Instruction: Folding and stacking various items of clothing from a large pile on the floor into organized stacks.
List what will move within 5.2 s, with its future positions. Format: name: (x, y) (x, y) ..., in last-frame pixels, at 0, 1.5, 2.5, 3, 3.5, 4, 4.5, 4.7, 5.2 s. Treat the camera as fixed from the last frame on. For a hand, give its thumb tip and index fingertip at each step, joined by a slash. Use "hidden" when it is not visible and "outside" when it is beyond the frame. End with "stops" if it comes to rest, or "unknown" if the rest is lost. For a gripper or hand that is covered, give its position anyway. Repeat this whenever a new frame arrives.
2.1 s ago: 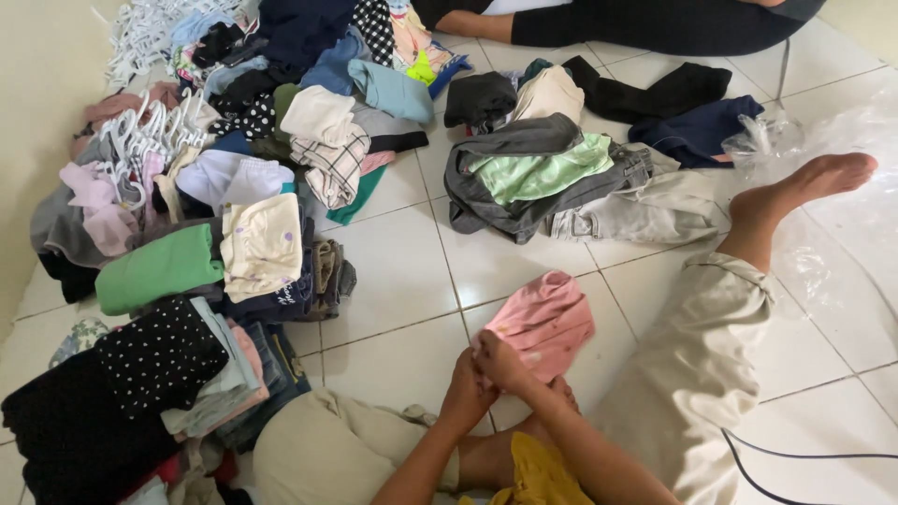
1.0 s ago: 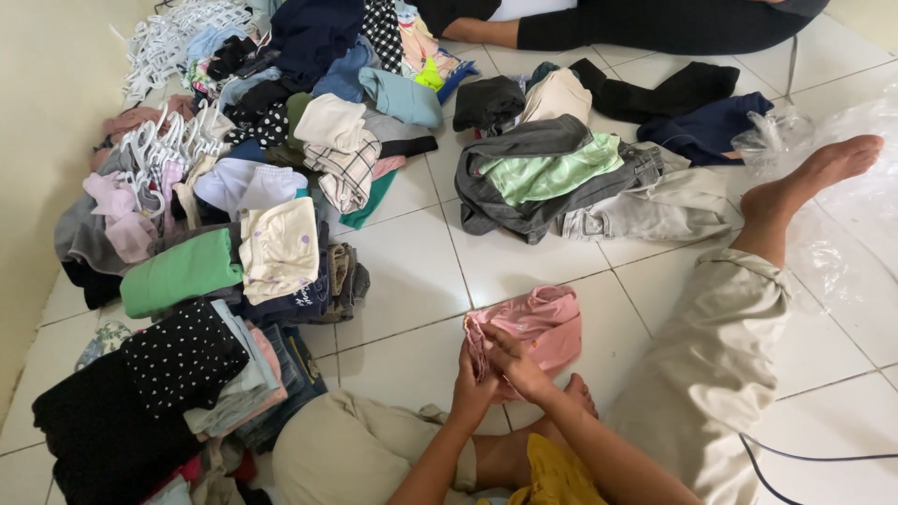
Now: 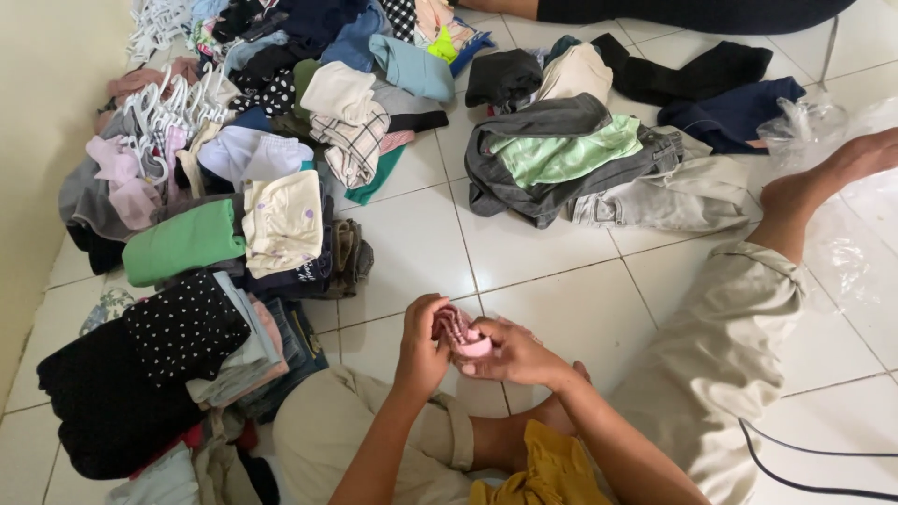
pink patterned shorts: (463, 335) (496, 336) (505, 284) (499, 301) (487, 325) (475, 334) (477, 332) (479, 329) (486, 336)
left hand: (447, 328)/(446, 296) (466, 348)/(441, 344) (403, 324)/(411, 314) (474, 372)/(457, 327) (431, 389)/(421, 333) (419, 362)/(408, 341) (398, 306)/(386, 287) (402, 308)/(396, 288) (400, 299)/(396, 297)
right hand: (462, 372)/(470, 345) (522, 302)/(537, 291) (479, 397)/(470, 390) (565, 328)/(567, 307) (541, 363)/(560, 362) (530, 334)/(552, 322) (546, 249)/(546, 244) (538, 227)/(535, 220) (532, 298)/(529, 293)

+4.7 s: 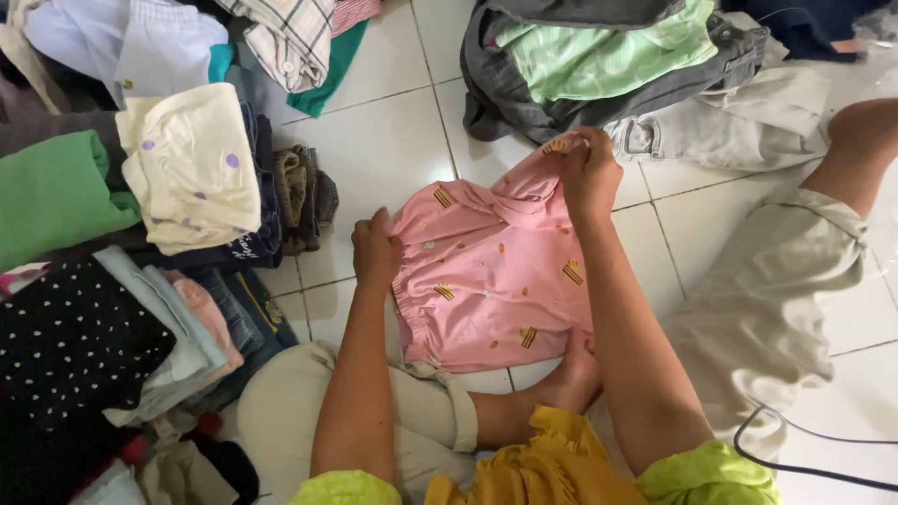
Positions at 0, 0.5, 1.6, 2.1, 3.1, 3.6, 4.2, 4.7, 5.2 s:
pink patterned shorts: (491, 274) (495, 274) (517, 275) (519, 282) (532, 275) (533, 283) (498, 249) (500, 263) (496, 268)
left hand: (394, 240)/(383, 214) (391, 231)/(385, 225) (412, 338)/(411, 331) (431, 352)/(435, 346) (393, 301)/(393, 304) (330, 248)/(340, 261) (409, 314)/(409, 320) (440, 318)/(433, 280) (443, 310)/(422, 274)
right hand: (580, 147)/(576, 135) (550, 227)/(548, 220) (627, 274)/(630, 277) (628, 294)/(630, 286) (667, 266)/(660, 256) (712, 206)/(714, 195) (607, 280)/(602, 270) (551, 282)/(560, 253) (574, 231)/(584, 217)

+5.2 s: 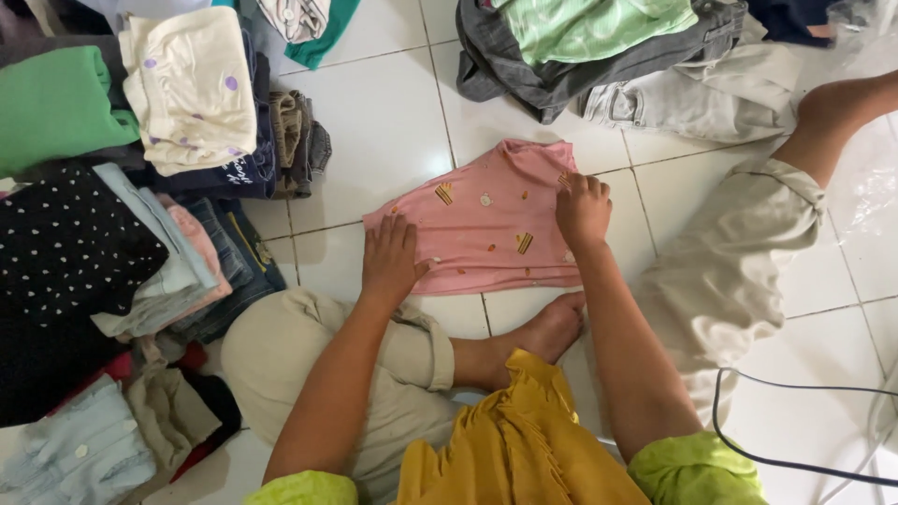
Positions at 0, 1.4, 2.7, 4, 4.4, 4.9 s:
pink patterned shorts: (484, 224) (478, 240) (480, 241) (514, 223) stops
left hand: (430, 261)/(411, 226) (384, 229)/(375, 223) (376, 230)/(363, 222) (432, 238)/(406, 218) (491, 251)/(476, 226) (465, 280)/(445, 255)
right hand: (561, 194)/(571, 181) (544, 182)/(539, 174) (485, 238)/(505, 198) (488, 231)/(479, 223) (500, 250)/(500, 241) (513, 241)/(518, 211)

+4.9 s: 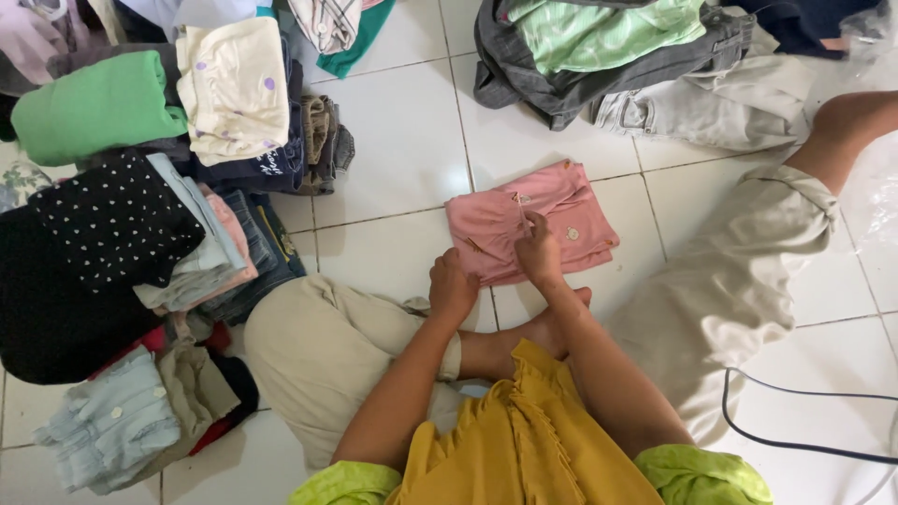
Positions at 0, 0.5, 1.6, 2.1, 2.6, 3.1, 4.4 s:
pink patterned shorts: (526, 220) (538, 219) (538, 231) (516, 255) (500, 188) (497, 225) (504, 216)
left hand: (475, 277)/(456, 253) (481, 275)/(468, 269) (494, 273)/(446, 237) (469, 228)/(466, 214) (468, 239)/(467, 213) (457, 257)/(454, 235) (486, 219)/(478, 192)
right hand: (522, 242)/(527, 213) (525, 249)/(532, 220) (539, 259)/(526, 238) (565, 212)/(545, 213) (551, 218)/(540, 198) (550, 233)/(543, 233) (498, 221)/(506, 196)

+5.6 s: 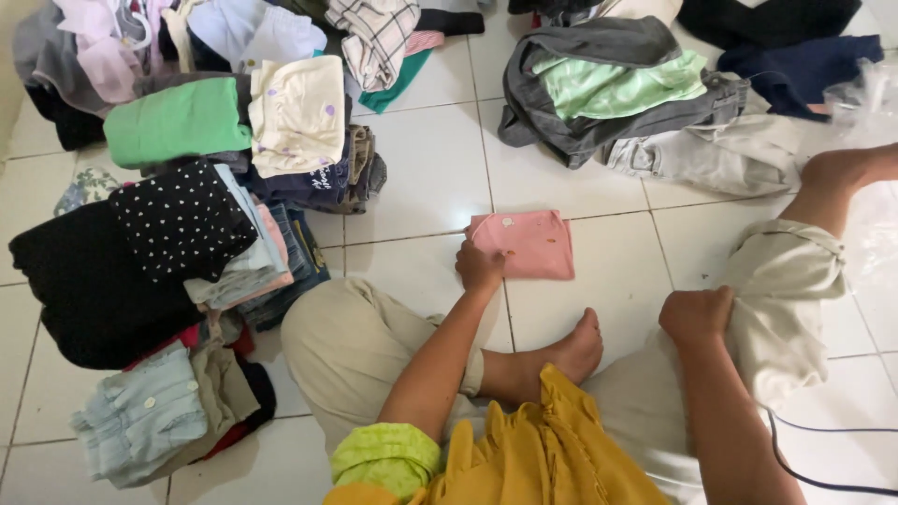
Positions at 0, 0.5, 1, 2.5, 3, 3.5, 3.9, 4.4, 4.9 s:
pink patterned shorts: (523, 245) (513, 233) (485, 223) (197, 333) (166, 368) (144, 387) (153, 367) (122, 415) (122, 415)
left hand: (506, 252)/(471, 234) (513, 233)/(492, 226) (481, 227)/(465, 216) (111, 375)/(91, 362) (98, 399)/(89, 406) (92, 397)/(19, 427) (140, 369)/(81, 392) (460, 323)/(450, 307) (420, 140)/(395, 126)
right hand: (683, 307)/(688, 324) (617, 278)/(629, 273) (543, 222)/(503, 251) (221, 316)/(232, 299) (194, 355)/(192, 343) (209, 378)/(209, 362) (324, 300)/(315, 288) (478, 260)/(523, 222) (475, 240)/(522, 211)

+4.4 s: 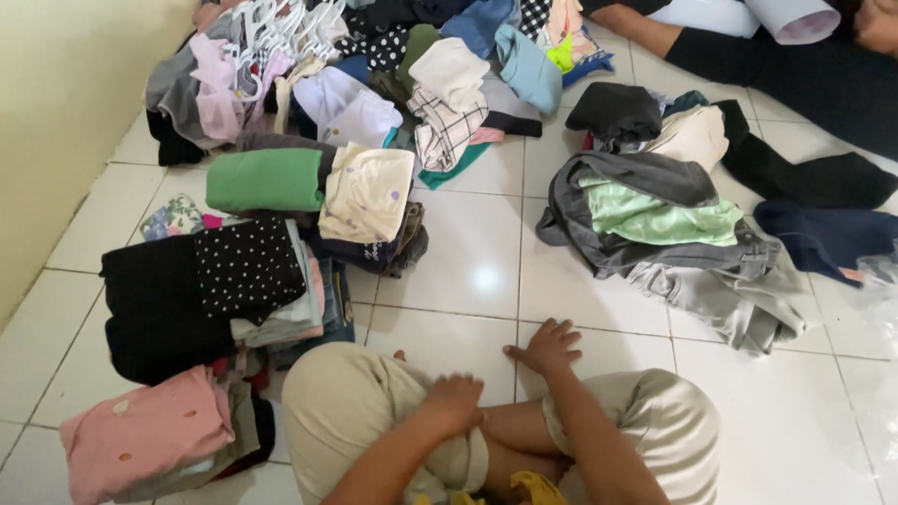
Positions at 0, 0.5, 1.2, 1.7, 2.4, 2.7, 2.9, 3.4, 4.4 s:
plain cream garment: (449, 70) (449, 70) (460, 74) (530, 214) (468, 335) (482, 326) (511, 340) (503, 339) (500, 328)
white plaid garment: (448, 126) (448, 126) (460, 130) (508, 277) (614, 313) (596, 309) (622, 274) (605, 202) (605, 202)
left hand: (482, 415)/(474, 395) (472, 227)/(452, 210) (445, 115)/(439, 125) (486, 223)/(479, 223) (469, 370)/(452, 373) (479, 366)/(475, 359) (492, 388)/(491, 386) (492, 371)/(474, 353) (440, 348)/(410, 348)
right hand: (506, 349)/(556, 320) (506, 328)/(556, 308) (503, 331)/(557, 311) (512, 340)/(545, 308) (631, 302)/(638, 284) (618, 316)/(626, 299) (679, 241)/(681, 239) (572, 283)/(574, 272) (595, 352)/(614, 345)

